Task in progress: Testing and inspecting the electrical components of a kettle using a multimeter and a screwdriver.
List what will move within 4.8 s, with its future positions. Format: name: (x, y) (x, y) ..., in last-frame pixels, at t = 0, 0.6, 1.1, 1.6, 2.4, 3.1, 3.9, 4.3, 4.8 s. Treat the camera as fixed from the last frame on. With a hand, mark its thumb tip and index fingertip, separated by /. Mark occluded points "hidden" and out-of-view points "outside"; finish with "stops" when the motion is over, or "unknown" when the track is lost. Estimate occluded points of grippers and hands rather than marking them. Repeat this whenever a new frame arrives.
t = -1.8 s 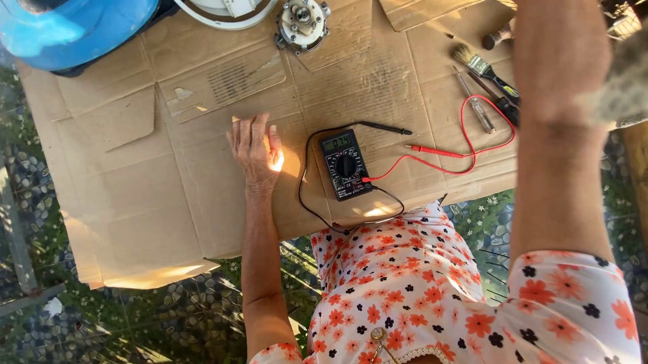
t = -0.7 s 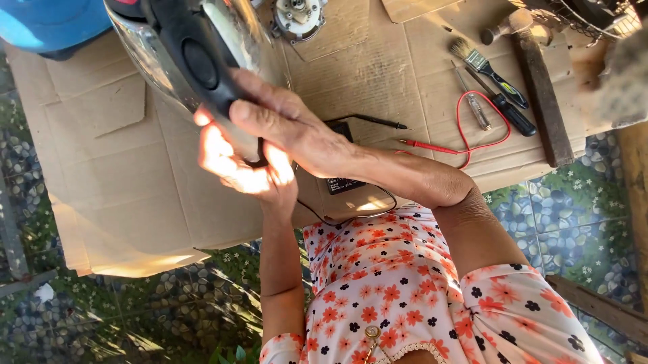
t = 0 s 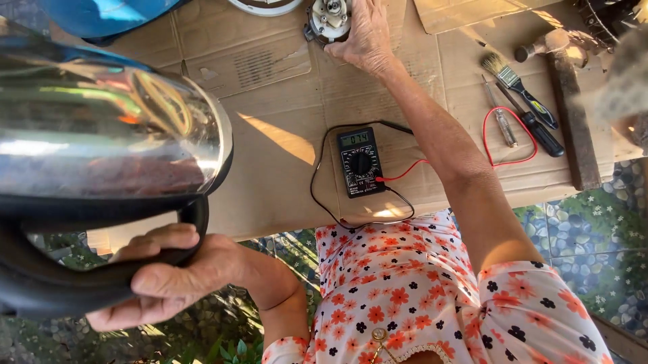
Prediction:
stainless steel electric kettle: (101, 152) (128, 135) (315, 44) (332, 31) (364, 40) (347, 32) (353, 44) (345, 46) (354, 27)
small round metal motor assembly: (329, 18) (216, 45) stops
clear-handled tester screwdriver: (500, 115) (500, 115) (500, 115) (500, 115) (500, 115) (500, 115) (500, 115) (529, 116) (566, 112)
left hand: (133, 273)/(107, 279) (166, 255)/(125, 260) (268, 88)/(240, 82) (261, 67)/(265, 50) (281, 65)/(290, 65) (296, 72)/(285, 57) (318, 124)/(311, 108) (306, 124)/(310, 107) (326, 88)/(327, 70)
right hand: (329, 51)/outside (224, 63)/(218, 9) outside/(354, 6) (418, 37)/(411, 7) (458, 27)/outside outside (495, 145)/(513, 140) (517, 138)/(529, 134) (551, 117)/(561, 117)

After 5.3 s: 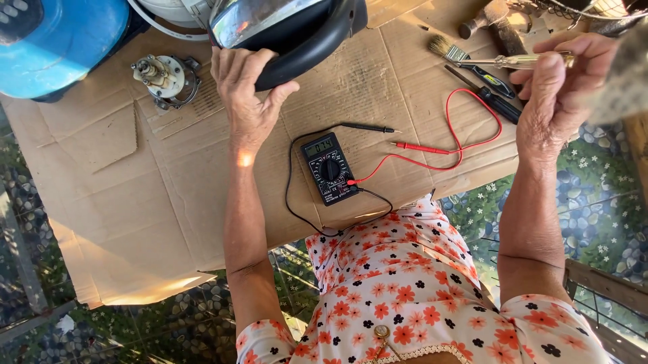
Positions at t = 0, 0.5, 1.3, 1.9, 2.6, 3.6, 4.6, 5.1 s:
stainless steel electric kettle: (287, 28) (278, 45) (259, 49) (264, 53) (291, 46) (289, 48) (265, 61) (266, 60)
clear-handled tester screwdriver: (516, 62) (431, 38) (353, 34) (345, 2) hidden (393, 92) stops
black-handled screwdriver: (488, 97) (488, 97) (488, 97) (488, 97) (488, 97) (488, 92) (328, 80) (334, 74)
left hand: (300, 88)/(275, 58) (240, 119)/(227, 93) (199, 140)/(196, 118) (199, 136)/(200, 116) (315, 94)/(262, 85) (306, 109)/(257, 94) (267, 127)/(219, 124) (273, 130)/(222, 128)
right hand: (547, 52)/(557, 53) (451, 46)/(469, 26) (371, 40)/(383, 24) (336, 21)/(329, 19) (387, 48)/(383, 49) (492, 107)/(504, 93) (408, 63)/(416, 50) (410, 62)/(410, 57)

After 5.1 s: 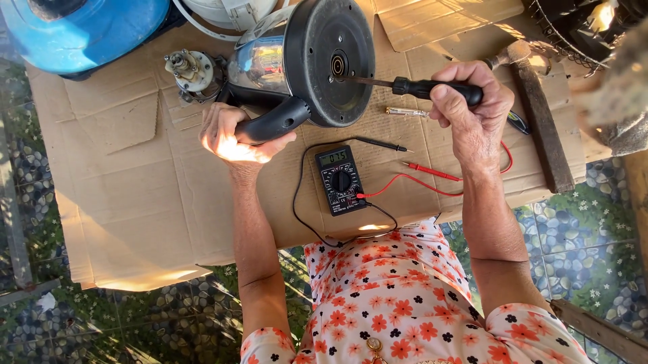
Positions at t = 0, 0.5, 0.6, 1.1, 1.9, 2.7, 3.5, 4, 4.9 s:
black-handled screwdriver: (417, 88) (413, 90) (412, 91) (413, 92) (409, 85) (419, 93) (422, 80) (420, 73) (433, 53)
left hand: (295, 133)/(246, 125) (295, 136)/(245, 125) (295, 136)/(246, 126) (296, 136)/(247, 125) (305, 131)/(254, 123) (317, 133)/(265, 132) (310, 131)/(260, 128) (313, 131)/(263, 126) (322, 127)/(270, 130)
right hand: (438, 85)/(438, 81) (443, 81)/(441, 85) (441, 82)/(441, 85) (439, 86)/(442, 84) (417, 92)/(424, 103) (428, 86)/(437, 96) (405, 91)/(433, 73) (413, 75)/(420, 53) (386, 67)/(393, 64)

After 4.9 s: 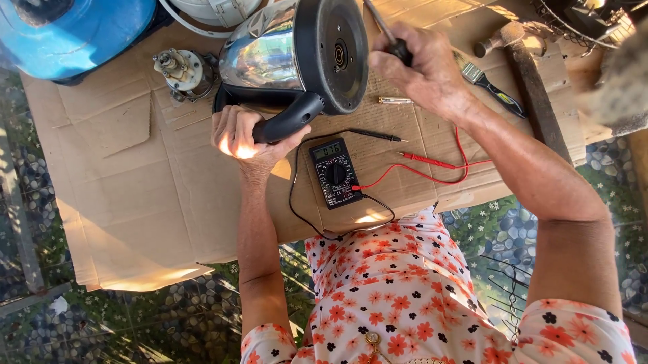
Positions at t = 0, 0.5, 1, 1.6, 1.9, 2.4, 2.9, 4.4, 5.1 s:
clear-handled tester screwdriver: (397, 101) (397, 101) (397, 101) (397, 101) (397, 101) (484, 50) (401, 83) (387, 79) (387, 88)
black-handled screwdriver: (395, 44) (366, 52) (421, 58) (464, 86) (495, 114) stops
left hand: (310, 123)/(258, 129) (313, 123)/(261, 129) (305, 122)/(255, 128) (298, 128)/(251, 134) (303, 131)/(254, 137) (306, 134)/(256, 136) (305, 139)/(255, 139) (307, 137)/(256, 139) (312, 139)/(263, 143)
right hand: (370, 59)/(378, 55) (340, 63)/(352, 64) (410, 71)/(411, 49) (471, 90)/(470, 72) (402, 100)/(396, 90) (477, 52)/(496, 41) (441, 81)/(458, 64) (424, 66)/(427, 69) (427, 82)/(416, 74)

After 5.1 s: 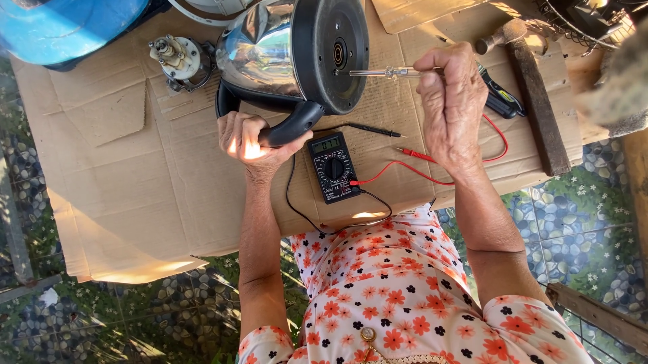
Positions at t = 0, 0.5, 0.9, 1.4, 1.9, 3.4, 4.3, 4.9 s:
clear-handled tester screwdriver: (395, 73) (400, 72) (405, 74) (405, 75) (407, 74) (404, 84) (402, 87) (409, 84)
right hand: (432, 73)/(421, 65) (428, 73)/(431, 61) (434, 63)/(431, 63) (436, 64)/(432, 68) (440, 69)/(431, 66) (430, 73)/(422, 83) (426, 83)/(418, 83) (428, 89)/(428, 84)

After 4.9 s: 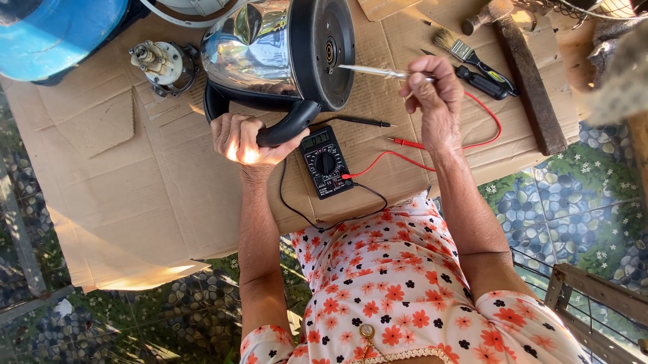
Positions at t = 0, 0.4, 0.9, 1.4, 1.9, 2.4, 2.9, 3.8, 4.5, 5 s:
stainless steel electric kettle: (277, 57) (278, 58) (278, 58) (278, 58) (277, 56) (273, 57) (263, 61) (262, 67) (269, 63) (266, 60)
clear-handled tester screwdriver: (391, 73) (406, 88) (428, 91) (428, 91) (428, 91) (414, 88) (426, 63) (357, 64) (366, 44) (345, 41)
small screw: (330, 71) (334, 71) (339, 71) (358, 62) (370, 67) (383, 73) stops
left hand: (306, 130)/(260, 130) (308, 129)/(265, 133) (311, 130)/(264, 128) (308, 129)/(261, 129) (296, 129)/(248, 126) (287, 132)/(241, 128) (265, 146)/(225, 138) (267, 148)/(227, 140) (283, 137)/(239, 131) (275, 137)/(235, 132)
right hand: (413, 76)/(413, 71) (420, 91)/(422, 83) (342, 67)/(351, 77) (365, 63)/(366, 66) (403, 61)/(405, 55) (429, 98)/(432, 85) (451, 67)/(456, 59) (401, 58)/(396, 50) (383, 45)/(395, 41) (370, 38)/(386, 63)

